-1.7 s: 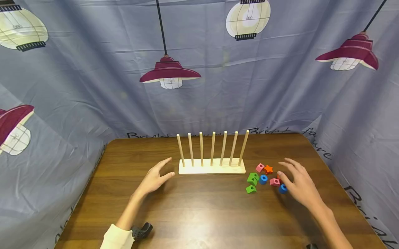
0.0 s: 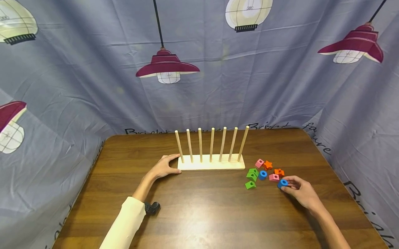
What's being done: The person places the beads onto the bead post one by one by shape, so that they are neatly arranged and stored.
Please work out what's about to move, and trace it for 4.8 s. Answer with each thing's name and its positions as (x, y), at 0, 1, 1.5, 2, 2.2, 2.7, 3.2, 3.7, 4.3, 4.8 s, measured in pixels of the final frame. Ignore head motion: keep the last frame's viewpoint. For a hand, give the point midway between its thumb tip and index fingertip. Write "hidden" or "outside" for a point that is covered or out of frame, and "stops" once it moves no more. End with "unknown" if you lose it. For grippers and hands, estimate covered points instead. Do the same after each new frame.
blue round bead: (284, 183) (232, 143) (191, 128) (178, 123) (176, 124) (174, 125) (176, 124) (174, 125) (177, 132) (178, 137)
right hand: (286, 185) (235, 145) (192, 130) (179, 126) (177, 127) (176, 126) (177, 126) (176, 127) (178, 133) (181, 138)

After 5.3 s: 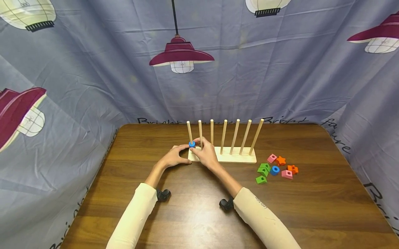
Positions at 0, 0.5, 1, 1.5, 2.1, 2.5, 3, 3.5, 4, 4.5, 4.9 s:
blue round bead: (275, 170) (275, 170) (275, 170) (275, 170) (275, 170) (275, 170) (276, 168) (263, 155) (222, 134) (198, 118) (189, 114)
right hand: (195, 145) (196, 150) (199, 150) (229, 153) (283, 166) (278, 167) (280, 167) (266, 154) (224, 134) (200, 118) (190, 115)

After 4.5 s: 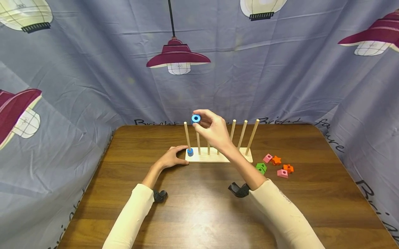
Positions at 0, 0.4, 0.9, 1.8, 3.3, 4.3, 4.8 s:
blue round bead: (196, 119) (186, 115) (184, 117) (185, 123) (190, 148) stops
right hand: (197, 119) (187, 115) (184, 118) (186, 124) (200, 149) (261, 176) (259, 173)

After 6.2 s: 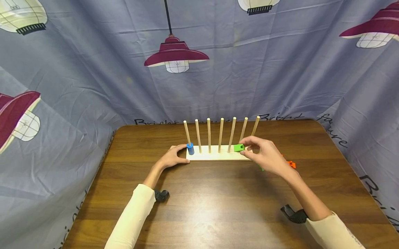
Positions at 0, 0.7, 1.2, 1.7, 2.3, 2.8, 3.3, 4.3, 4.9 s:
green angular bead: (239, 147) (198, 118) (196, 123) (197, 127) (201, 149) stops
right hand: (244, 149) (202, 118) (199, 123) (200, 127) (204, 148) (205, 149) (217, 152) (270, 158) (266, 158)

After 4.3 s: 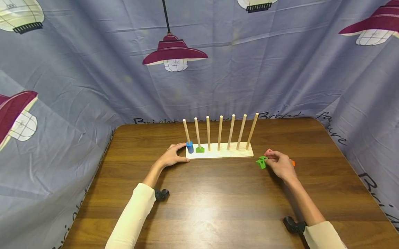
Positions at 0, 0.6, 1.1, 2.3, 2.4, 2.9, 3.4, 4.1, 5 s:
green angular bead: (264, 158) (261, 157) (263, 157) (205, 114) (202, 113) (195, 120) (196, 122) (198, 138) (200, 147)
right hand: (270, 157) (265, 156) (268, 156) (209, 113) (206, 112) (198, 119) (200, 121) (202, 138) (205, 146)

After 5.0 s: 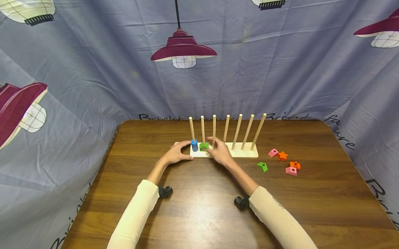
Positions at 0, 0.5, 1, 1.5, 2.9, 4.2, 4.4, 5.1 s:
green angular bead: (263, 166) (263, 166) (263, 165) (258, 161) (202, 117) (203, 140) stops
right hand: (210, 145) (252, 152) (269, 166) (264, 162) (206, 116) (208, 139) (209, 142) (215, 143)

